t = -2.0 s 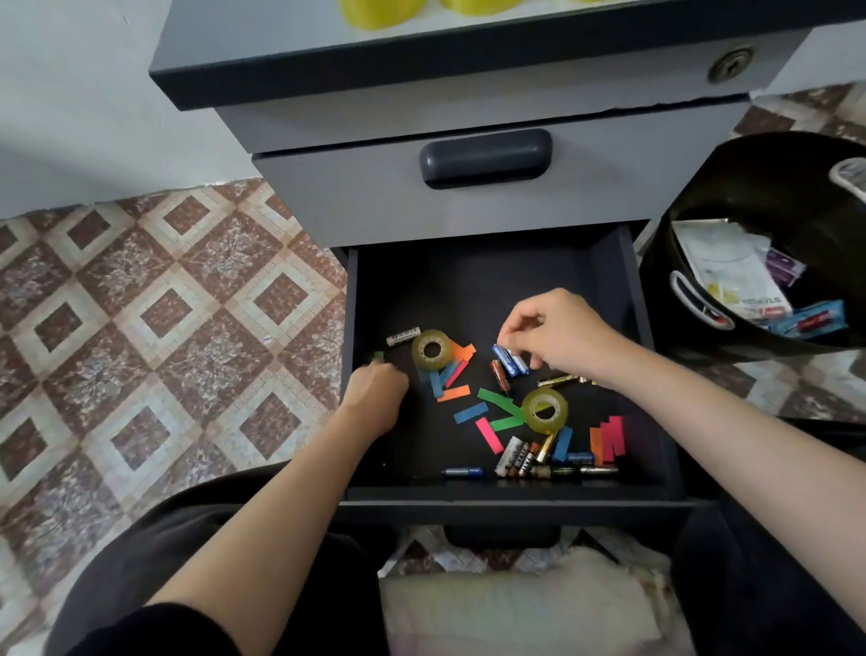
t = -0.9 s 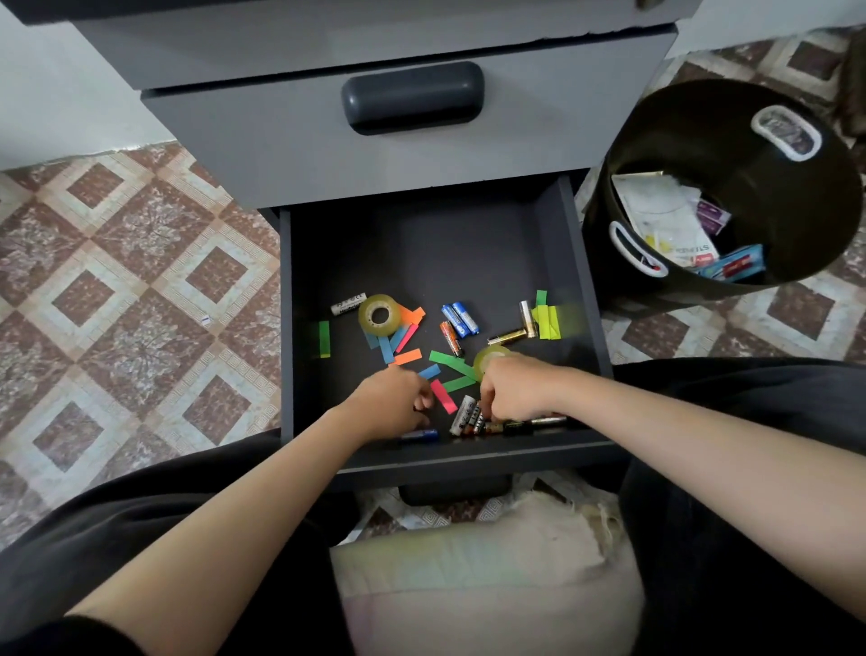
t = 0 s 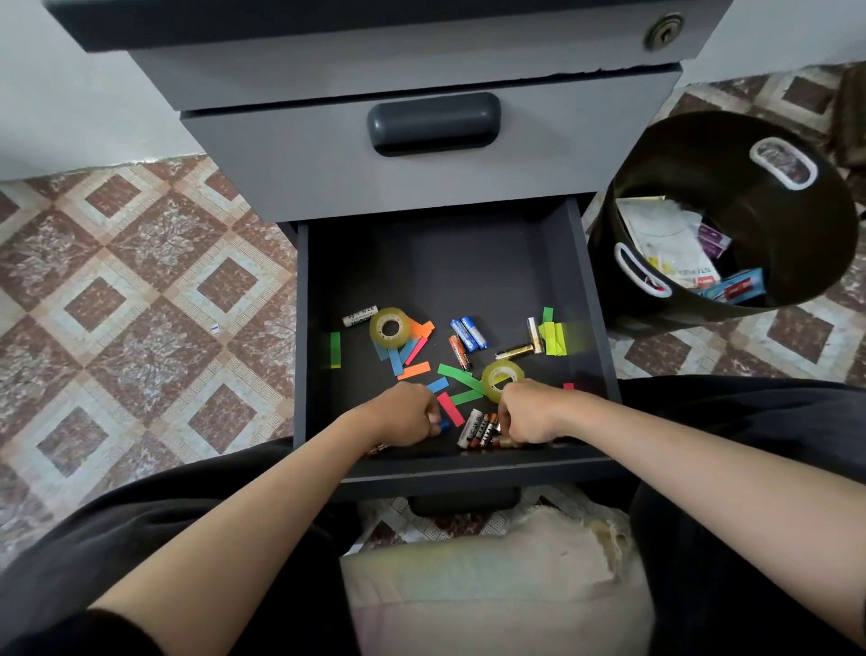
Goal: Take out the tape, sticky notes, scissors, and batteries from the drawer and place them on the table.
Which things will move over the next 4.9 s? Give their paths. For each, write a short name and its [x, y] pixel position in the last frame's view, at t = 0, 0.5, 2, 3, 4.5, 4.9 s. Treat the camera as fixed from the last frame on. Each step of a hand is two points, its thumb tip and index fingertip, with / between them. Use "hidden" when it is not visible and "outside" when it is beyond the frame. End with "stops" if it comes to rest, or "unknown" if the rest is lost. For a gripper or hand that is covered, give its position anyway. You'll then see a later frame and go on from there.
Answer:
dark blue battery: [442, 425] [403, 315] outside stops
black and gold battery: [489, 392] [472, 362] outside outside outside outside
left hand: [440, 422]/[440, 418] [409, 316]/[406, 319] outside outside [382, 338]/[385, 347] [429, 352]/[425, 334]
right hand: [517, 429]/[512, 433] [477, 363]/[464, 361] outside outside [510, 305]/[496, 318] [479, 339]/[457, 302]

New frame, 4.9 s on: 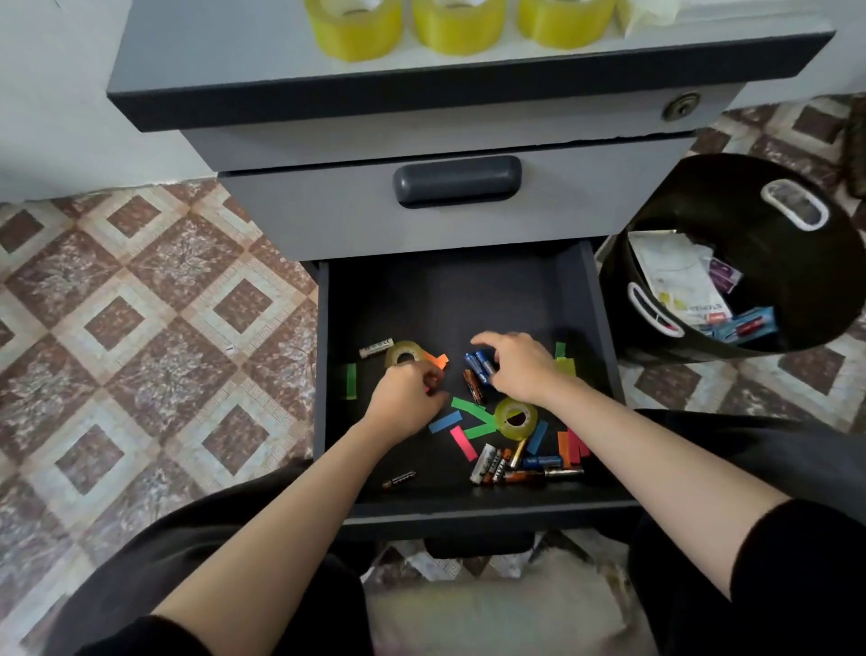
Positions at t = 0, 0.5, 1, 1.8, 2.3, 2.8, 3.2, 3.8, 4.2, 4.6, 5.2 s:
blue and white battery: [476, 367] [477, 367] [477, 372] [497, 347] [541, 136] outside outside stops
blue and white battery: [486, 363] [491, 365] [503, 355] [539, 305] [666, 160] [759, 14] [729, 62] [708, 57] outside outside outside
left hand: [445, 388]/[440, 369] [482, 387]/[462, 344] [486, 380]/[466, 344] [500, 335]/[498, 311] [546, 119]/[517, 120] outside outside outside outside [378, 142]/[389, 102] [373, 177]/[381, 147]
right hand: [493, 375]/[472, 337] [500, 380]/[482, 338] [496, 377]/[500, 338] [516, 321]/[527, 279] [638, 154]/[640, 105] [714, 17]/outside [696, 62]/[707, 13] [680, 57]/[679, 14] outside outside outside

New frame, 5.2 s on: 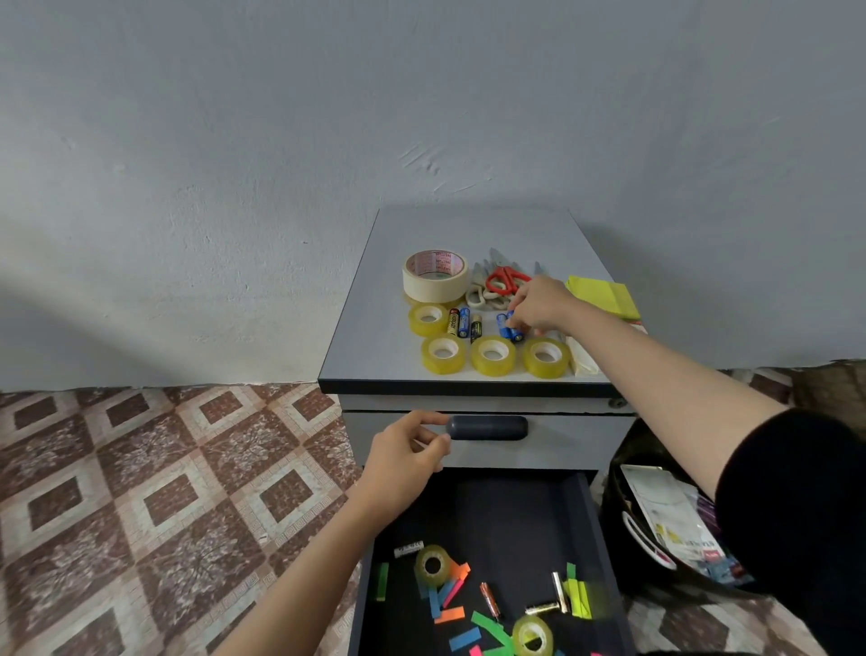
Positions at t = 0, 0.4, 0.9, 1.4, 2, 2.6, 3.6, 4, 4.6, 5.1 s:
blue and white battery: [514, 329] [496, 324] stops
white battery: [409, 548] [409, 548] [409, 548] [413, 546] [418, 544] [418, 567] [451, 581] [492, 515] [514, 326] [505, 333]
white battery: outside outside outside outside outside outside [499, 601] [539, 508] [616, 383] [621, 391]
left hand: [445, 432]/[452, 418] [432, 434]/[443, 421] [439, 463]/[451, 459] [431, 552]/[434, 552] [406, 574]/[413, 537] [413, 575]/[403, 576] [455, 597]/[448, 601] [496, 522]/[489, 494] [515, 328]/[516, 306] [505, 323]/[500, 320]
right hand: [510, 321]/[515, 321] [511, 321]/[503, 318] [501, 336]/[499, 336] [507, 541]/[504, 549] [509, 630]/[498, 626] outside [493, 606]/[494, 609] [529, 501]/[535, 481] [600, 376]/[604, 363] [610, 384]/[613, 373]

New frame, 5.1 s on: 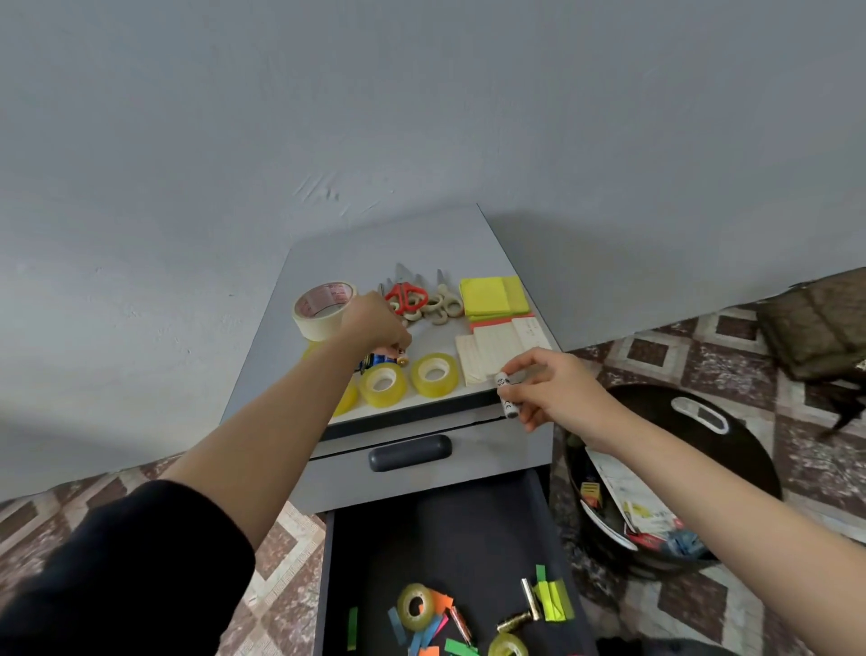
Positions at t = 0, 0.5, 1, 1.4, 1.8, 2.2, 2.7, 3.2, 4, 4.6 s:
white battery: [506, 395] [463, 354] [413, 340] [411, 349] stops
slim white and gold battery: [530, 599] [530, 599] [530, 599] [530, 599] [530, 599] [530, 599] [530, 599] [528, 596] [522, 604] [511, 600]
left hand: [397, 346]/[398, 341] [383, 314]/[388, 315] [333, 391]/[338, 372] [316, 410]/[327, 394] [309, 412]/[322, 397] [333, 496]/[343, 482] [374, 644]/[377, 635] [427, 633]/[417, 624] [473, 619]/[449, 604] [449, 641]/[440, 617]
right hand: [495, 391]/[499, 377] [452, 350]/[452, 334] [404, 342]/[405, 328] [405, 341]/[404, 335] [403, 335]/[400, 333] [398, 441]/[396, 447] [465, 595]/[459, 606] [523, 586]/[533, 587] [523, 619]/[509, 584] [512, 615]/[498, 584]

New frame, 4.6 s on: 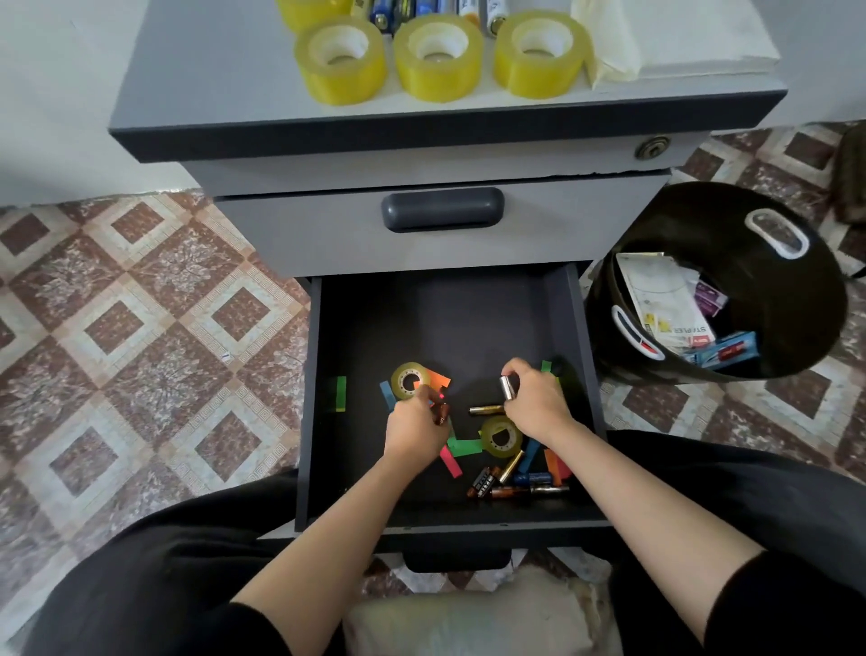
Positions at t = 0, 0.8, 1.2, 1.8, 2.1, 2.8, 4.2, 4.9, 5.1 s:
orange and black battery: [440, 406] [453, 334] [508, 75] outside outside stops
slim white and gold battery: [507, 388] [561, 306] [688, 170] [802, 123] [798, 120] outside outside stops
left hand: [444, 416]/[435, 395] [458, 327]/[449, 289] [508, 85]/[519, 10] outside outside outside [377, 258]/[388, 220] [393, 429]/[401, 423] [394, 436]/[397, 427]
right hand: [513, 402]/[502, 374] [553, 320]/[553, 268] [670, 194]/[688, 115] [776, 145]/[798, 75] [773, 139]/[793, 77] [667, 17]/outside outside [496, 396]/[490, 409] [506, 415]/[495, 426]

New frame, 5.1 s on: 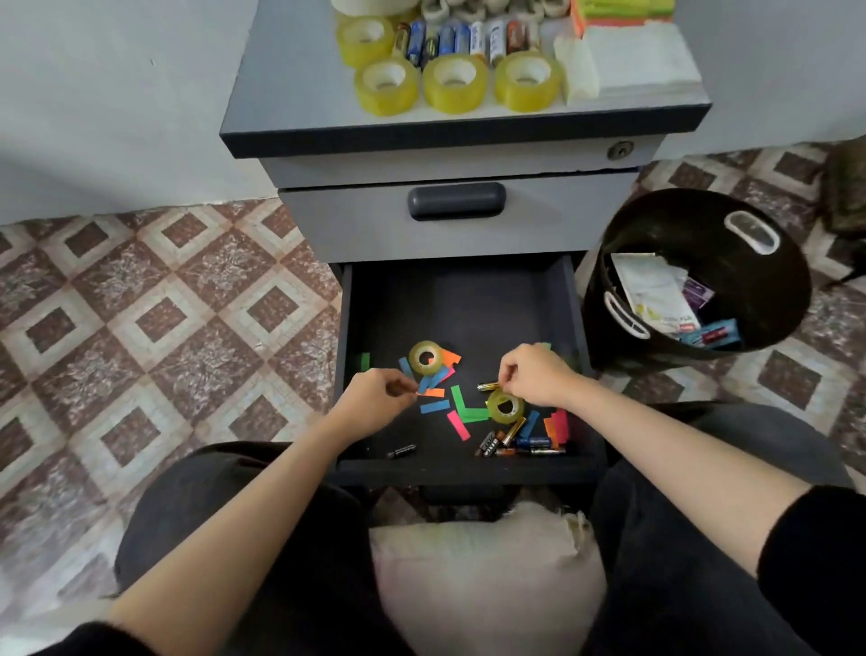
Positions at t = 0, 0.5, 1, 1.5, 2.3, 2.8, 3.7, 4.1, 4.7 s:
bright blue battery: [533, 441] [533, 441] [522, 449] [527, 355] [522, 303] [526, 322] [656, 167] [683, 127] [684, 137]
slim gold battery: [513, 431] [513, 431] [513, 431] [513, 431] [521, 437] [493, 388] [519, 128] [551, 14] [538, 52]
left hand: [413, 392]/[416, 388] [425, 395]/[427, 390] [431, 397]/[434, 394] [488, 420]/[491, 418] [511, 428]/[502, 426] [489, 385]/[491, 394] [515, 133]/[505, 119] outside [544, 28]/[523, 24]
right hand: [508, 380]/[499, 389] [531, 415]/[528, 414] [526, 452]/[524, 446] [527, 353]/[514, 353] [522, 301]/[513, 303] [522, 320]/[506, 308] [641, 174]/[637, 146] [661, 135]/[662, 101] [661, 145]/[662, 113]

